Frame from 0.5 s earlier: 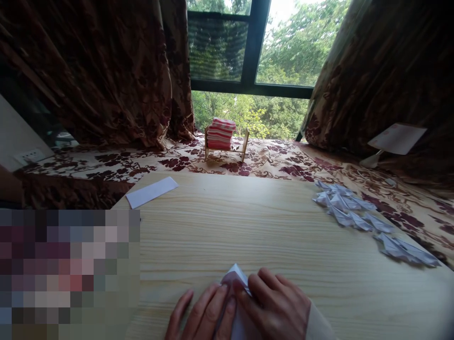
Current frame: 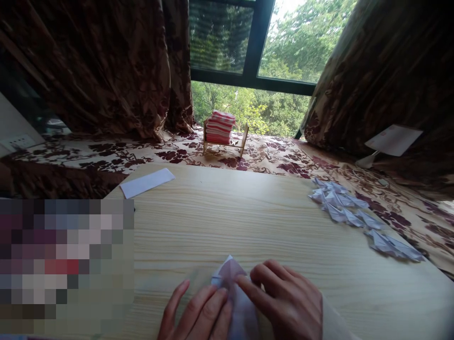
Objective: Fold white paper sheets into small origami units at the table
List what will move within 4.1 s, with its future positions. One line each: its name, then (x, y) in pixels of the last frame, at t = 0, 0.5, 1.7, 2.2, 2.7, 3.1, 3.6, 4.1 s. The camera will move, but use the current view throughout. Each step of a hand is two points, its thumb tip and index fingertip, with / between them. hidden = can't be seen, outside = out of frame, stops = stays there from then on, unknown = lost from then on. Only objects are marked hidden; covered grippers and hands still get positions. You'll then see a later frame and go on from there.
white origami paper: (237, 297) (241, 296) (231, 285) (232, 285) (227, 294) stops
right hand: (249, 289)/(238, 280) (247, 261)/(234, 251) (232, 264)/(226, 266) (229, 267)/(224, 267) (231, 269)/(224, 267) (232, 270)/(225, 267) (232, 270)/(225, 265) (236, 269)/(230, 272)

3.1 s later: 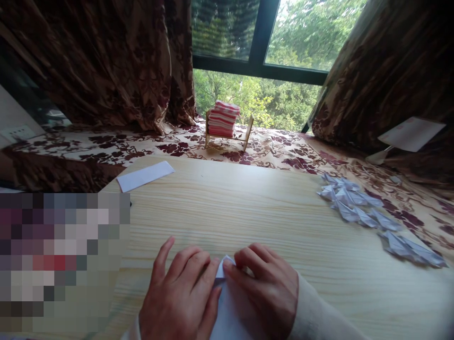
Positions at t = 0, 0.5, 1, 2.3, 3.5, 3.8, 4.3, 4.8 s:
white origami paper: (229, 301) (228, 302) (227, 300) (228, 308) (234, 313) (238, 319) (238, 293) (237, 297)
left hand: (223, 280)/(226, 265) (218, 277)/(226, 272) (217, 277)/(226, 263) (222, 296)/(234, 279) (225, 300)/(235, 279) (224, 302)/(237, 281) (226, 281)/(236, 263) (224, 280)/(235, 259)
right hand: (233, 274)/(225, 270) (233, 274)/(225, 268) (238, 274)/(231, 275) (235, 277)/(227, 271) (243, 279)/(236, 275) (275, 298)/(258, 301) (257, 275)/(244, 266) (252, 278)/(241, 276)

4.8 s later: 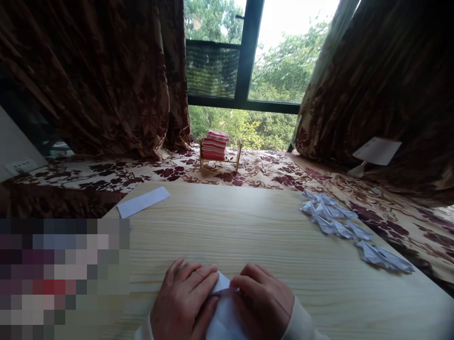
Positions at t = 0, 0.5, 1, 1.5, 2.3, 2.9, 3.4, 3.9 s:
white origami paper: (226, 312) (227, 314) (226, 328) (229, 328) (231, 323) (229, 311) stops
left hand: (213, 296)/(223, 275) (215, 293)/(225, 276) (215, 294)/(224, 277) (213, 332)/(225, 308) (223, 323)/(225, 293) (220, 320)/(220, 288) (222, 319)/(226, 288) (224, 319)/(225, 291)
right hand: (239, 293)/(230, 292) (241, 288)/(238, 291) (237, 297)/(229, 297) (243, 300)/(230, 300) (239, 303)/(223, 292) (237, 294)/(227, 292) (236, 297)/(229, 293) (252, 292)/(233, 281)

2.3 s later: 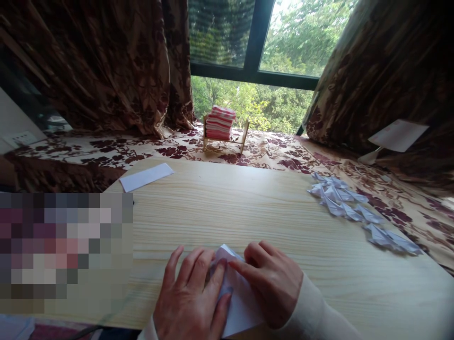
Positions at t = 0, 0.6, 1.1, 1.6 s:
white origami paper: (236, 290) (233, 280) stops
right hand: (243, 273)/(228, 263) (241, 265)/(232, 263) (242, 268)/(233, 264) (258, 264)/(239, 254)

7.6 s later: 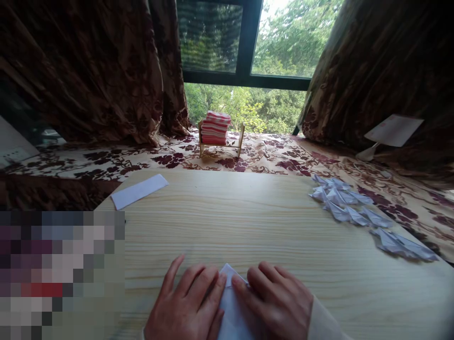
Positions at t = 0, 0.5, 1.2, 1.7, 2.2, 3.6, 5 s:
white origami paper: (231, 306) (233, 325) (230, 327) (232, 338) outside outside outside
left hand: (223, 302)/(229, 279) (224, 309)/(234, 283) (223, 282)/(230, 270) (210, 331)/(215, 318) outside unknown
right hand: (242, 283)/(237, 287) (244, 297)/(238, 287) (241, 294)/(239, 275) (246, 331)/(237, 297) outside outside outside

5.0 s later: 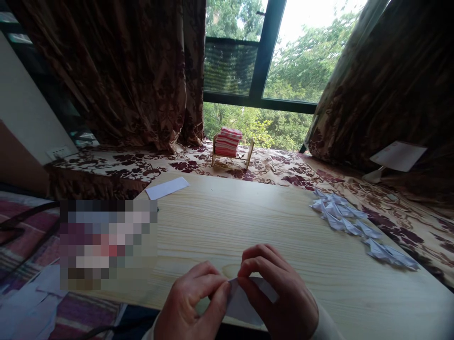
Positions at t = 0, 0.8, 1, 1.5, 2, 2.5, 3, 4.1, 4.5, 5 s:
white origami paper: (245, 300) (233, 242) (249, 249) (235, 261) (238, 263) (237, 268) (237, 267) (239, 270) stops
left hand: (230, 283)/(238, 303) (211, 260)/(212, 259) (226, 267)/(225, 276) (233, 312)/(239, 291) (230, 312)/(238, 290) (223, 301)/(235, 289) (230, 308)/(239, 290) (224, 289)/(231, 271) (231, 291)/(236, 274) (231, 291)/(241, 270)
right hand: (245, 276)/(243, 286) (274, 273)/(271, 271) (238, 271)/(235, 285) (243, 278)/(252, 295) (238, 250)/(229, 235) (238, 252)/(235, 261) (243, 263)/(239, 268) (250, 272)/(243, 269) (255, 276)/(242, 278) (244, 274)/(234, 263)

